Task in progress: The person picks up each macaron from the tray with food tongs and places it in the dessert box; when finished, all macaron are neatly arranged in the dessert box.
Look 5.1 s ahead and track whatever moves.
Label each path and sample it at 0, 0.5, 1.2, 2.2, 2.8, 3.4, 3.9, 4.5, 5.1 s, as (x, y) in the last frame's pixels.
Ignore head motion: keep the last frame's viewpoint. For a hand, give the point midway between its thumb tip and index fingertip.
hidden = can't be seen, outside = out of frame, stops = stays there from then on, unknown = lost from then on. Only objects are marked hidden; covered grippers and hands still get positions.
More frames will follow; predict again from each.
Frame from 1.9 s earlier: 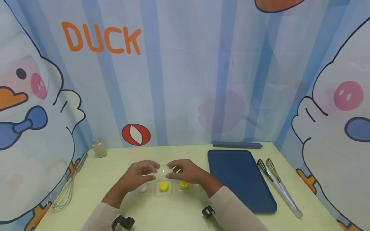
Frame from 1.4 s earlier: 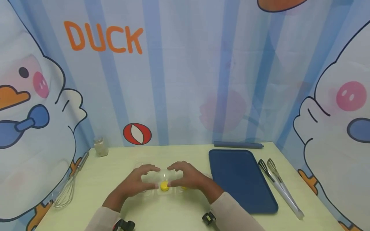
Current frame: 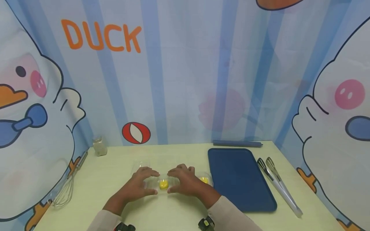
left hand: (161, 178) (160, 178) (161, 178) (150, 163) (143, 161) (142, 160) stops
right hand: (168, 178) (168, 177) (169, 178) (166, 168) (159, 165) (154, 163) (151, 162) (149, 162) (152, 159)

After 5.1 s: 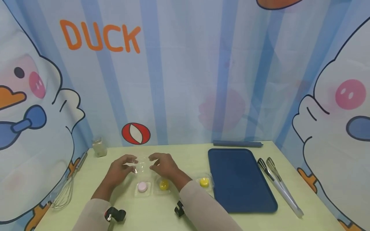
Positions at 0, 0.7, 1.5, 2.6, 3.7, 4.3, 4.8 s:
clear plastic dessert box lid: (143, 166) (143, 167) (143, 169) (142, 182) (142, 185) stops
left hand: (139, 159) (139, 162) (141, 166) (143, 177) (142, 180) stops
right hand: (152, 159) (153, 159) (151, 165) (148, 177) (149, 180) stops

